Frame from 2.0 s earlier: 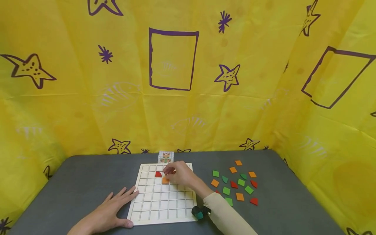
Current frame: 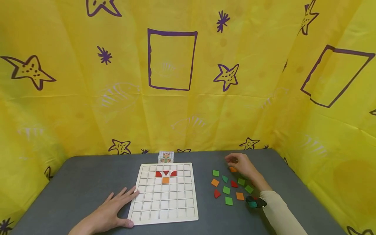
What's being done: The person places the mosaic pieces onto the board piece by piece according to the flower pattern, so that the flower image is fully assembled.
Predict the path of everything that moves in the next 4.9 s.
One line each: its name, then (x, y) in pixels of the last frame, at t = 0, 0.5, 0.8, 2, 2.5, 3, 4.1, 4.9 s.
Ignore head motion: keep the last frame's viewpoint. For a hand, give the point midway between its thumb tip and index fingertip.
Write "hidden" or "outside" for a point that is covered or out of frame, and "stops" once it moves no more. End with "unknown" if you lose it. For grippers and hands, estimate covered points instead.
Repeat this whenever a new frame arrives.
orange square tile: (233, 170) (233, 170) (233, 169) (228, 169) (219, 167) (211, 168) (191, 172) (173, 178)
right hand: (225, 163) (231, 170) (231, 170) (226, 167) (218, 164) (209, 166) (188, 169) (170, 176)

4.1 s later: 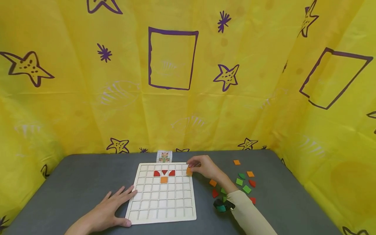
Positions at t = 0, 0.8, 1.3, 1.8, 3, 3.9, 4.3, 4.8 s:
orange square tile: (189, 172) (172, 177) stops
right hand: (186, 169) (168, 175) (166, 177) (166, 179) (186, 166) (224, 157) (235, 160) (235, 164)

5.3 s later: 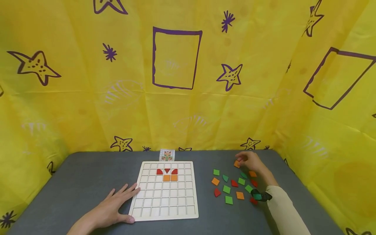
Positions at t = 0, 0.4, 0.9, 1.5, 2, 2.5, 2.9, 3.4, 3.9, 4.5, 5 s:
orange square tile: (237, 164) (229, 164) (218, 165) (210, 167) (201, 168) (194, 169) (187, 169) (177, 171) (167, 173) (159, 177) (159, 179)
right hand: (235, 162) (228, 162) (216, 162) (207, 164) (198, 166) (190, 167) (183, 166) (173, 169) (162, 171) (154, 177) (154, 177)

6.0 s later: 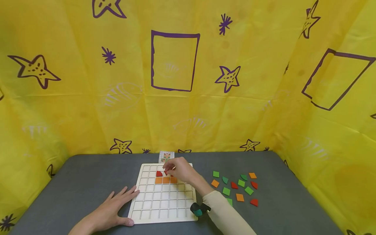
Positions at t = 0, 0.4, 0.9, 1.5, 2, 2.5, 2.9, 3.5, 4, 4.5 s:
orange square tile: (253, 176) (253, 176) (253, 176) hidden hidden (252, 175) (253, 175) (249, 174) (236, 171) (225, 168)
right hand: (163, 173) (174, 168) (193, 168) (222, 168) (243, 172) (250, 177) (250, 176) (247, 172) (235, 169) (222, 168)

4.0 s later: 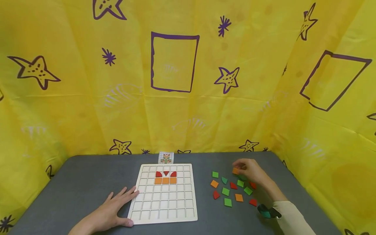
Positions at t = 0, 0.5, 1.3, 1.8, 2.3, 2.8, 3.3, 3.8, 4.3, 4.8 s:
orange square tile: (236, 171) (225, 169) (206, 171) (196, 172) (186, 173) (171, 182) (165, 186) stops
right hand: (234, 169) (222, 168) (202, 171) (192, 172) (183, 174) (168, 182) (160, 185) stops

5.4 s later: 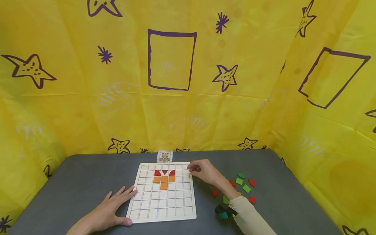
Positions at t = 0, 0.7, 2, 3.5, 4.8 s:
dark green quarter-circle tile: (241, 175) hidden (234, 173) (224, 170) (190, 177)
right hand: (186, 173) (223, 170) (235, 176) (223, 168) (188, 176)

